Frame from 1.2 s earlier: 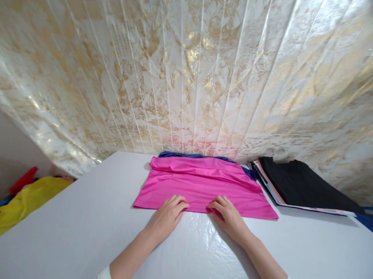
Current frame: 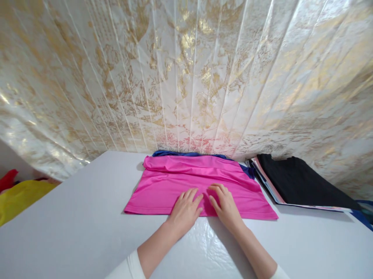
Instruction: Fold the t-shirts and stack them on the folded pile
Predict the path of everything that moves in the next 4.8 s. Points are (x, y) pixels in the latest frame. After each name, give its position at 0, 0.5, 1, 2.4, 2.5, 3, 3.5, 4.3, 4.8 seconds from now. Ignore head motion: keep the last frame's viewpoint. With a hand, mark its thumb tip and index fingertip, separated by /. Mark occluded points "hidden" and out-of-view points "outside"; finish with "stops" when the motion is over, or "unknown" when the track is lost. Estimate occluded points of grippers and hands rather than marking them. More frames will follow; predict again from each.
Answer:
pink and blue gradient t-shirt: (198, 181) (200, 185) (196, 198) (190, 196) (190, 194) (191, 194) (189, 192) stops
left hand: (201, 206)/(204, 196) (181, 198)/(186, 186) (174, 230)/(179, 221) (214, 234)/(223, 224) (222, 243)/(227, 228) (233, 233)/(230, 228) (231, 232)/(233, 214) (230, 239)/(229, 211) (251, 273)/(244, 231)
right hand: (211, 196)/(208, 190) (214, 198)/(218, 185) (227, 228)/(223, 213) (232, 211)/(224, 211) (228, 199)/(221, 197) (226, 190)/(219, 188) (232, 186)/(225, 180) (234, 193)/(229, 182) (237, 198)/(229, 197)

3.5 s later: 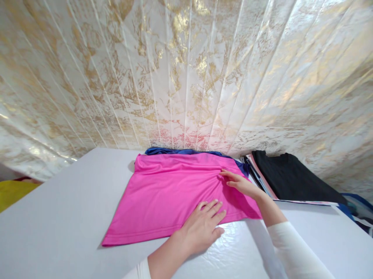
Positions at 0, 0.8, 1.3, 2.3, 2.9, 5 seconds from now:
pink and blue gradient t-shirt: (184, 191) (183, 192) (182, 194) (190, 196) (189, 194) (186, 215)
left hand: (226, 231)/(228, 213) (225, 239)/(224, 210) (245, 274)/(238, 230) (170, 208)/(174, 192) (159, 206)/(162, 189) unknown
right hand: (227, 184)/(220, 178) (229, 190)/(224, 180) (232, 197)/(224, 195) (217, 209)/(212, 191) (215, 201)/(214, 184) (247, 233)/(242, 241)

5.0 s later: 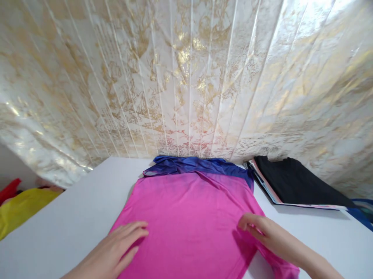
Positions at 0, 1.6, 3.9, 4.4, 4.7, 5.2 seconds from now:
pink and blue gradient t-shirt: (192, 217) (191, 239) (190, 210) (189, 207) (190, 202) (188, 199)
right hand: (250, 232)/(246, 240) outside (216, 241)/(210, 212) (224, 180)/(226, 171) (225, 174)/(229, 168) (217, 164)/(219, 163)

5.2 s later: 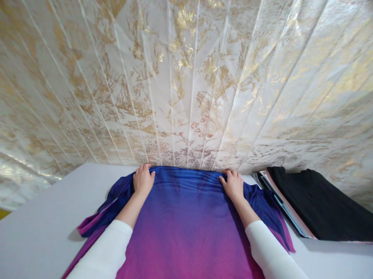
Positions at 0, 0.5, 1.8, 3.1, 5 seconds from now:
pink and blue gradient t-shirt: (186, 226) (189, 239) (186, 240) (180, 245) hidden
left hand: (152, 172)/(151, 167) (182, 228)/(185, 208) outside/(295, 257) (114, 198)/(121, 184) unknown
right hand: (223, 176)/(225, 174) (217, 267)/(211, 230) (261, 177)/(255, 177) (239, 218)/(238, 201) unknown

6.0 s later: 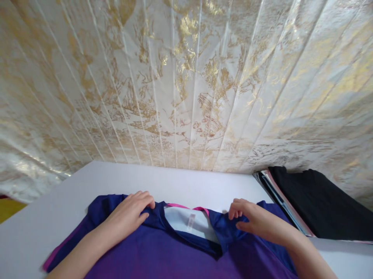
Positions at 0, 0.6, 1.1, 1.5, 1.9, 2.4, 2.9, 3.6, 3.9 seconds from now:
pink and blue gradient t-shirt: (181, 257) (185, 248) (185, 227) (187, 227) (188, 225) (190, 225) (195, 227) (179, 219) (191, 224)
left hand: (145, 214)/(152, 212) (151, 200)/(149, 202) (162, 177)/(163, 180) (165, 180)/(166, 183) (166, 177)/(166, 180) (213, 183)/(215, 181) (218, 179)/(216, 174) (218, 220)/(222, 201) (182, 197)/(180, 182)
right hand: (242, 224)/(232, 221) (227, 203)/(225, 205) (213, 177)/(212, 180) (212, 188)/(211, 185) (215, 178)/(215, 181) (244, 195)/(245, 196) (248, 189)/(246, 190) (215, 200)/(215, 186) (211, 200)/(215, 186)

